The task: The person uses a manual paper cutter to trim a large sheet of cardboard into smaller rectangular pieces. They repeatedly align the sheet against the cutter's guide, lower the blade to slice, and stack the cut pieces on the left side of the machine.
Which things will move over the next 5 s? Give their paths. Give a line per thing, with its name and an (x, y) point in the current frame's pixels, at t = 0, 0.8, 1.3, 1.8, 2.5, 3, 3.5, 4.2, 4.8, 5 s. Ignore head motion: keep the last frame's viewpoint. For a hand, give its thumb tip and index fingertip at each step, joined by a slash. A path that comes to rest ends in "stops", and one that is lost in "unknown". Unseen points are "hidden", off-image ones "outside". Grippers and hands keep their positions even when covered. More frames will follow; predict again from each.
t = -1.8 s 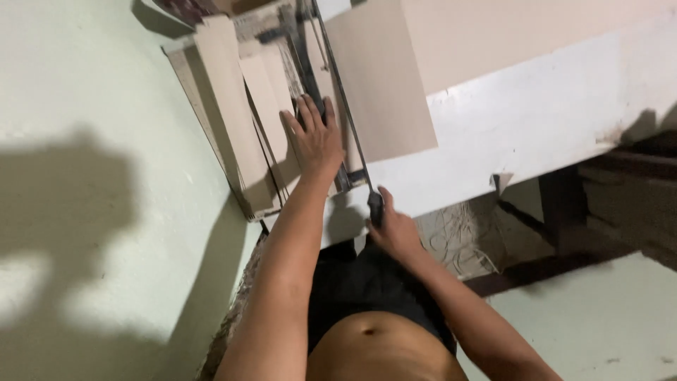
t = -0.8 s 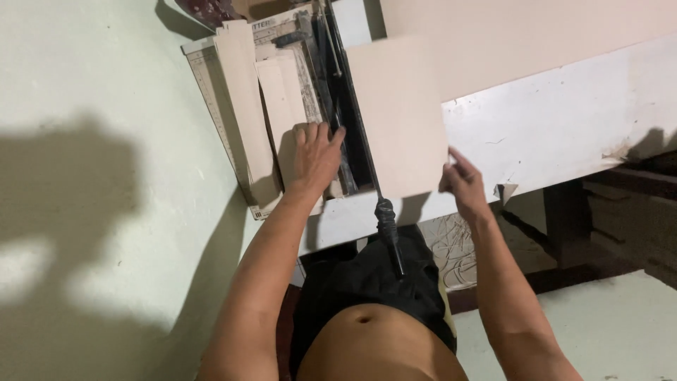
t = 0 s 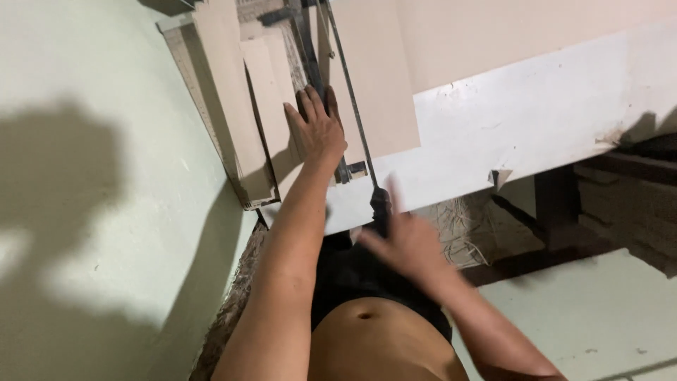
small beige cardboard sheet: (368, 79) (373, 85) (353, 89) (356, 82) (363, 89) (368, 88) (366, 81) (351, 98) (348, 87) (348, 88)
left hand: (341, 147)/(328, 103) (337, 182)/(335, 187) (340, 144)/(333, 109) (341, 146)/(330, 104) (346, 130)/(344, 109) (311, 176)/(312, 171) (308, 139)/(299, 111) (326, 142)/(333, 115) (343, 144)/(328, 94) (347, 146)/(332, 90)
right hand: (370, 225)/(397, 173) (409, 134)/(424, 110) (399, 147)/(399, 123) (363, 232)/(388, 179) (369, 236)/(391, 186) (392, 143)/(401, 133) (387, 128)/(399, 122) (378, 141)/(383, 122) (380, 134)/(374, 106) (379, 127)/(373, 101)

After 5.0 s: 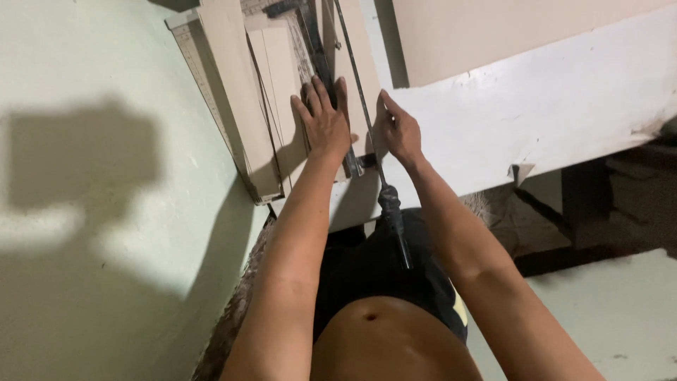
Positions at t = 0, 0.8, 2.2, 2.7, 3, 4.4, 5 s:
paper cutter blade arm with black handle: (378, 159) (372, 130) (380, 154) (380, 154) (373, 147) (374, 136) (374, 136)
small beige cardboard sheet: (357, 74) (357, 51) (343, 70) (346, 67) (343, 65) hidden hidden
left hand: (355, 136)/(339, 77) (354, 130)/(339, 74) (342, 141)/(346, 127) (345, 131)/(337, 84) (352, 138)/(339, 81) (308, 159)/(317, 153) (304, 212)/(295, 199)
right hand: (389, 116)/(383, 88) (381, 195)/(392, 166) (372, 133)/(365, 123) (393, 155)/(395, 135) (377, 214)/(390, 175) (484, 276)/(486, 264) (476, 89)/(478, 66)

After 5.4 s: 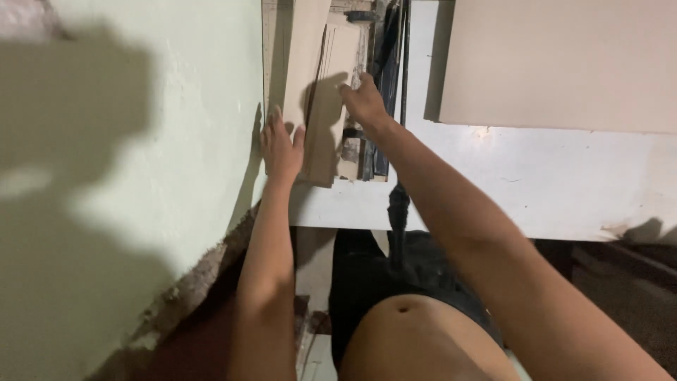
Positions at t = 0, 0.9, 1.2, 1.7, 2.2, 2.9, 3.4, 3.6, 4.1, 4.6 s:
bundle of cut cardboard strips: (315, 95) (316, 94) (316, 91) (348, 90) (316, 54) (304, 130) (299, 83) (303, 86) (307, 91) (312, 95)
left hand: (301, 126)/(276, 110) (298, 112)/(281, 101) (300, 109)/(281, 100) (290, 111)/(283, 94) (292, 61)/(289, 67) (315, 160)/(298, 161) (321, 127)/(276, 111) (301, 117)/(274, 96) (332, 130)/(283, 106) (334, 131)/(285, 107)
right hand: (339, 87)/(360, 77) (309, 78)/(344, 88) (309, 78)/(341, 93) (352, 51)/(366, 69) (298, 46)/(327, 53) (296, 124)/(318, 124) (314, 75)/(326, 80) (338, 82)/(343, 54) (303, 124)/(285, 82) (294, 126)/(272, 86)

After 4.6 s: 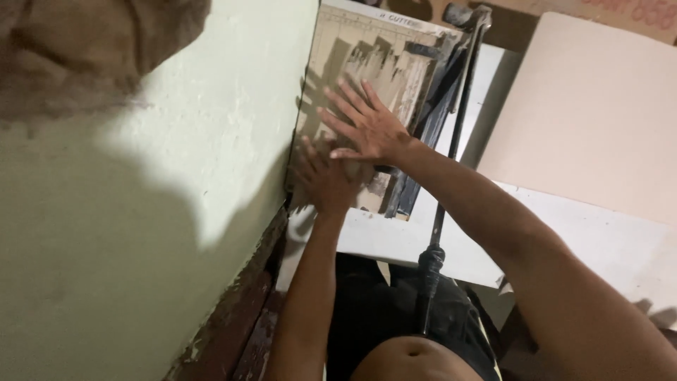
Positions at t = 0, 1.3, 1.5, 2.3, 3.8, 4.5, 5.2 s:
bundle of cut cardboard strips: (347, 122) (351, 119) (349, 127) (355, 132) (354, 130) (373, 147) (421, 88)
left hand: (366, 169)/(321, 137) (396, 173)/(341, 111) (391, 172)/(324, 107) (372, 165)/(329, 120) (378, 156)/(327, 107) (382, 160)/(335, 110) (453, 197)/(394, 77)
right hand: (329, 161)/(314, 114) (378, 222)/(387, 65) (315, 224)/(322, 78) (395, 153)/(356, 75) (383, 145)/(343, 88) (369, 249)/(355, 88) (416, 209)/(469, 101)

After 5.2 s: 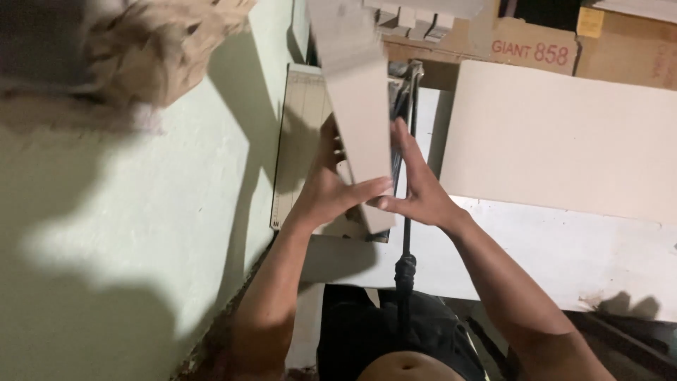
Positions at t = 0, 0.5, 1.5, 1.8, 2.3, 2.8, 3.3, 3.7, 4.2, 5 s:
bundle of cut cardboard strips: (360, 111) (449, 39) outside outside outside outside outside outside outside outside
left hand: (394, 186)/(339, 107) (400, 105)/(373, 78) (356, 150)/(344, 127) (354, 149)/(344, 128) (354, 152)/(342, 130) (356, 152)/(343, 130) (354, 150)/(345, 128) (356, 150)/(345, 126) (387, 106)/(384, 84) outside
right hand: (374, 207)/(400, 119) (449, 86)/(439, 63) outside outside outside outside outside outside outside outside

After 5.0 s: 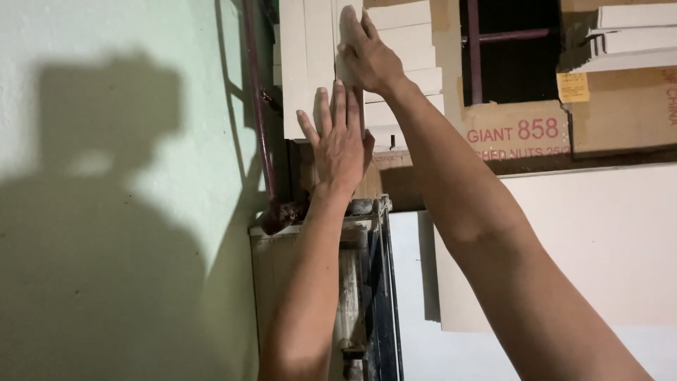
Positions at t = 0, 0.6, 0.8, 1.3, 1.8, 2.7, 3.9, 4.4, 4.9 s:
bundle of cut cardboard strips: (349, 55) (356, 60) (362, 94) hidden hidden hidden hidden hidden hidden
large beige cardboard sheet: (566, 249) (566, 249) (566, 249) (620, 270) (602, 290) outside (530, 354) (561, 376) (567, 375)
left hand: (360, 135)/(350, 90) (381, 139)/(356, 87) (386, 161)/(365, 114) outside outside outside outside outside/(358, 375) (386, 358)/(380, 310)
right hand: (345, 43)/(349, 6) (450, 289)/(454, 259) (484, 376)/(480, 355) (505, 307)/(493, 311) (519, 316)/(513, 318) outside (443, 373)/(442, 374) outside (443, 377)/(437, 376)

